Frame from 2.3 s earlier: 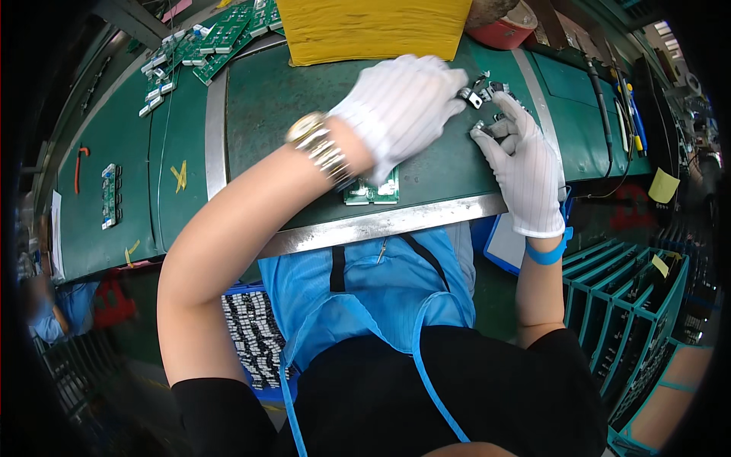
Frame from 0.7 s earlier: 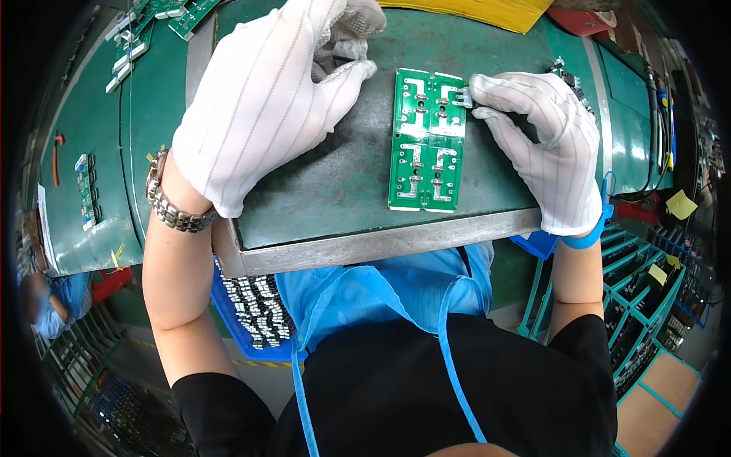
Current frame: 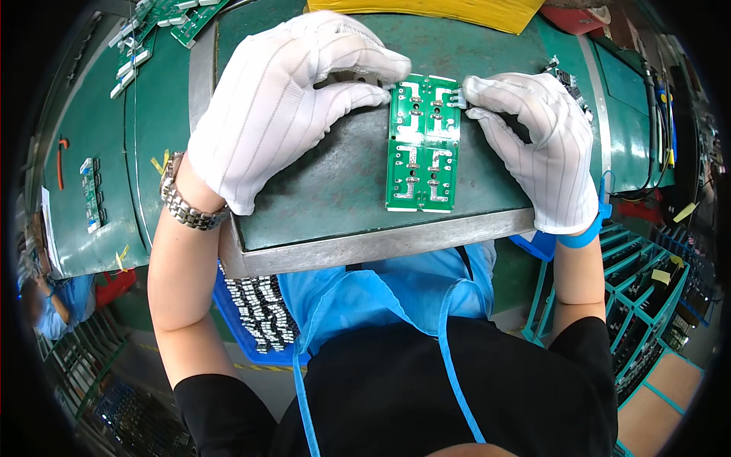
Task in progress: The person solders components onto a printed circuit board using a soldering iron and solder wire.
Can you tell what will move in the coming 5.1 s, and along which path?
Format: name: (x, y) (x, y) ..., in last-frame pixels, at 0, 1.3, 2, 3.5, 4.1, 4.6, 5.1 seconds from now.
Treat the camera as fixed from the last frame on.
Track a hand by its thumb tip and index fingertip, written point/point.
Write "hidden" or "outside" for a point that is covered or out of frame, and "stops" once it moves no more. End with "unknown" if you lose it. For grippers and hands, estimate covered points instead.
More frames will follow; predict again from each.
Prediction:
black transistor with metal tab: hidden hidden hidden hidden hidden (507, 134) (503, 119)
black transistor with metal tab: hidden hidden hidden hidden hidden (391, 113) (370, 136)
left hand: (373, 88)/(381, 57) (376, 102)/(384, 79) (377, 106)/(386, 82) (533, 43)/(537, 18) (350, 60)/(353, 15) (381, 120)/(386, 92) (366, 150)/(373, 112)
right hand: (487, 116)/(477, 89) (486, 117)/(479, 96) (485, 121)/(477, 97) (572, 101)/(578, 82) (531, 123)/(537, 93) (515, 148)/(517, 115) (514, 141)/(518, 111)

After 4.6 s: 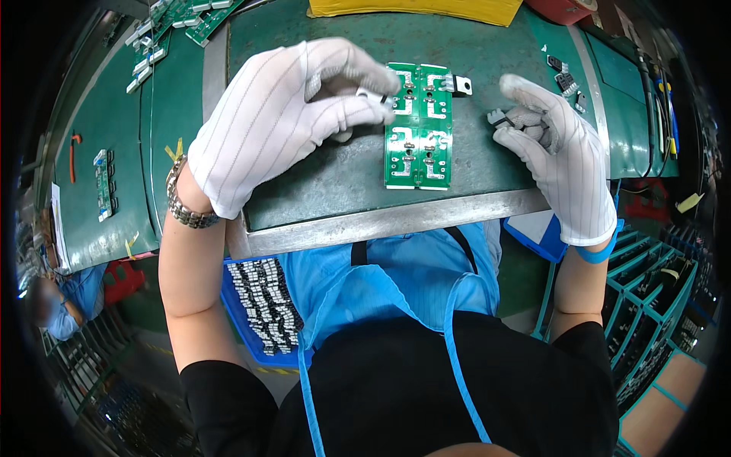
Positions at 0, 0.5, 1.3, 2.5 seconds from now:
black transistor with metal tab: (499, 119) (495, 106) (451, 112) (453, 110)
black transistor with metal tab: (386, 101) (367, 123) (380, 112) (378, 103)
left hand: (377, 106)/(381, 82) (364, 136)/(370, 101) (356, 119)/(358, 94) (355, 117)/(359, 96)
right hand: (508, 132)/(507, 101) (507, 127)/(509, 97) (479, 130)/(471, 111) (486, 122)/(467, 92)

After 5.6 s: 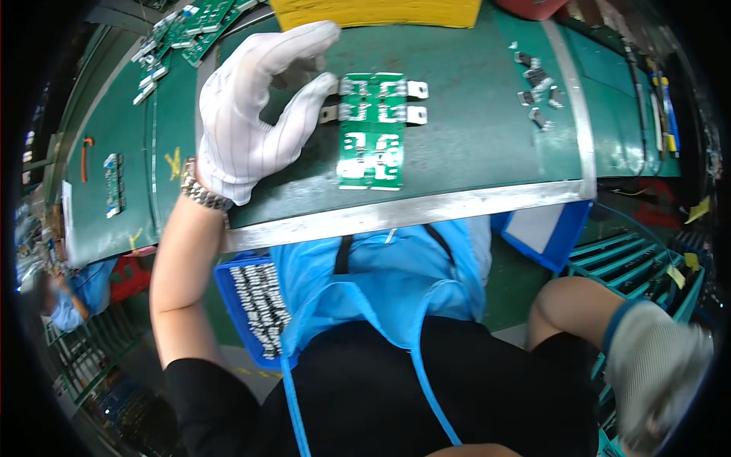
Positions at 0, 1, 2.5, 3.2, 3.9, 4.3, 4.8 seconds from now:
black transistor with metal tab: hidden (518, 120) (452, 134) (408, 139) (418, 136) stops
black transistor with metal tab: hidden (374, 80) (343, 142) (353, 140) hidden hidden (333, 134)
black transistor with metal tab: hidden hidden (560, 99) (560, 99) (560, 99) (574, 120) (526, 130)
left hand: (329, 91)/(344, 44) (354, 98)/(323, 79) (324, 152)/(328, 136) (324, 153)/(341, 138) (427, 91)/(471, 56) (516, 71)/(509, 63) (403, 83)/(385, 64)
right hand: (652, 408)/(666, 396) (528, 134)/(521, 122) (466, 152)/(465, 130) (441, 160)/(426, 138) (576, 110)/(583, 90) (564, 118)/(572, 107) (556, 150)/(541, 119)

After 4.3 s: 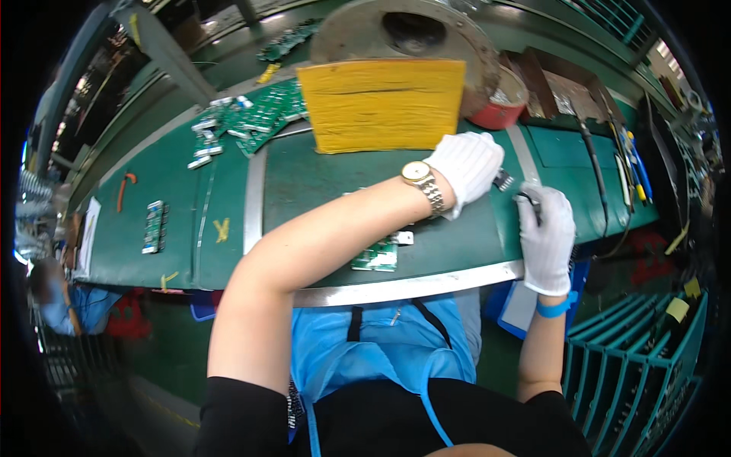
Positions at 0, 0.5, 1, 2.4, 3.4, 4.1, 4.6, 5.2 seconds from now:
black transistor with metal tab: (530, 201) (488, 219) (411, 247) (397, 252) stops
left hand: (484, 171)/(479, 165) (393, 193)/(381, 179) (329, 229)/(313, 219) (337, 263)/(339, 251) (328, 257)/(345, 245) (337, 262)/(352, 245) (324, 263)/(334, 247) (298, 202)/(264, 161)
right hand: (523, 202)/(528, 191) (515, 229)/(498, 207) (425, 258)/(420, 241) (419, 258)/(408, 238) (421, 261)/(407, 242) (422, 262)/(407, 243) (452, 239)/(463, 195) (450, 127)/(459, 130)

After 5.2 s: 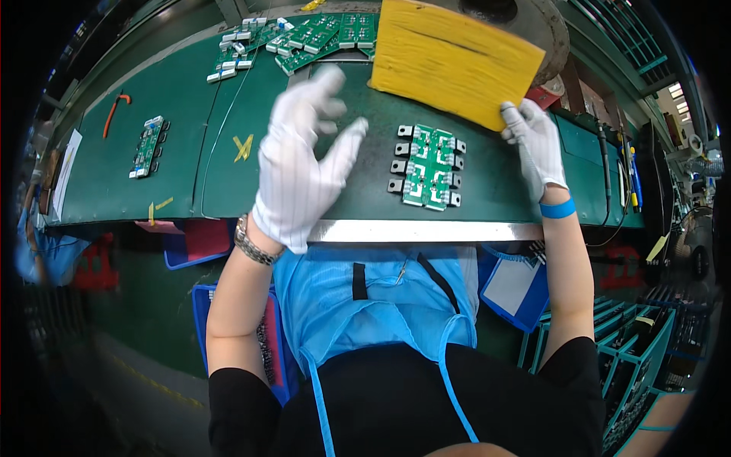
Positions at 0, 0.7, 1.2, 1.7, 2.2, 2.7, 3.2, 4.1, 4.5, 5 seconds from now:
green printed circuit board: (429, 167) hidden hidden hidden (433, 120) (428, 137) (434, 147) stops
yellow taped pad: (453, 63) (411, 192) (411, 190) (430, 184) (414, 153) (408, 158) (404, 162) stops
left hand: (361, 129)/(339, 76) (399, 253)/(428, 228) (407, 252)/(428, 224) (411, 267)/(434, 240) (342, 176)/(382, 146) (379, 201)/(379, 156) (415, 188)/(416, 106) (409, 194)/(425, 95) (417, 194)/(436, 95) (410, 187)/(449, 102)
right hand: (501, 102)/(501, 107) (479, 101)/(463, 86) (397, 136)/(433, 125) (436, 145)/(454, 126) (467, 130)/(472, 123) (477, 156)/(460, 146) (439, 183)/(454, 105) (441, 181)/(448, 97) (451, 175)/(456, 91) (457, 176)/(451, 98)

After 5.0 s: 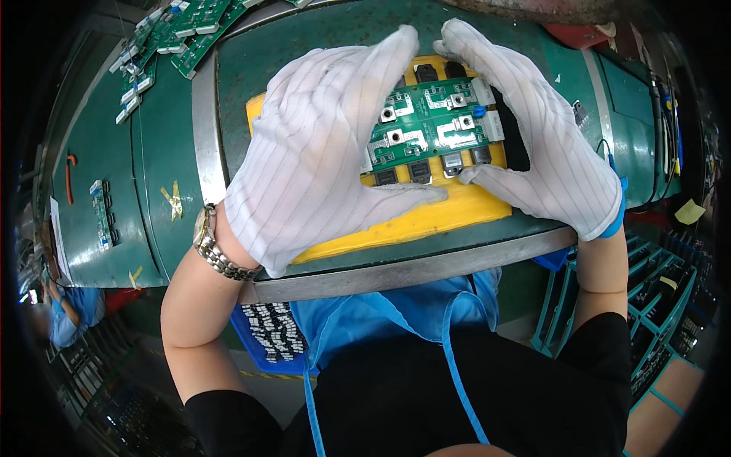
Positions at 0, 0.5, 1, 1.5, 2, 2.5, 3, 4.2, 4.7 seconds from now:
thin silver solder wire: (139, 183) (139, 183) (139, 183) (139, 183) (139, 183) (139, 183) (166, 157) (203, 246) hidden
left hand: (400, 186)/(445, 50) (408, 199)/(406, 38) (402, 204)/(408, 39) (402, 208)/(399, 27) (378, 188)/(377, 25) (134, 165)/(80, 138) (226, 246)/(225, 240) (371, 374)/(409, 375) (242, 278)/(243, 284)
right hand: (470, 162)/(448, 44) (455, 177)/(440, 43) (461, 160)/(455, 28) (494, 131)/(475, 11) (481, 151)/(465, 27) (525, 102)/outside (529, 62)/outside (414, 383)/(448, 369) (664, 142)/(646, 122)

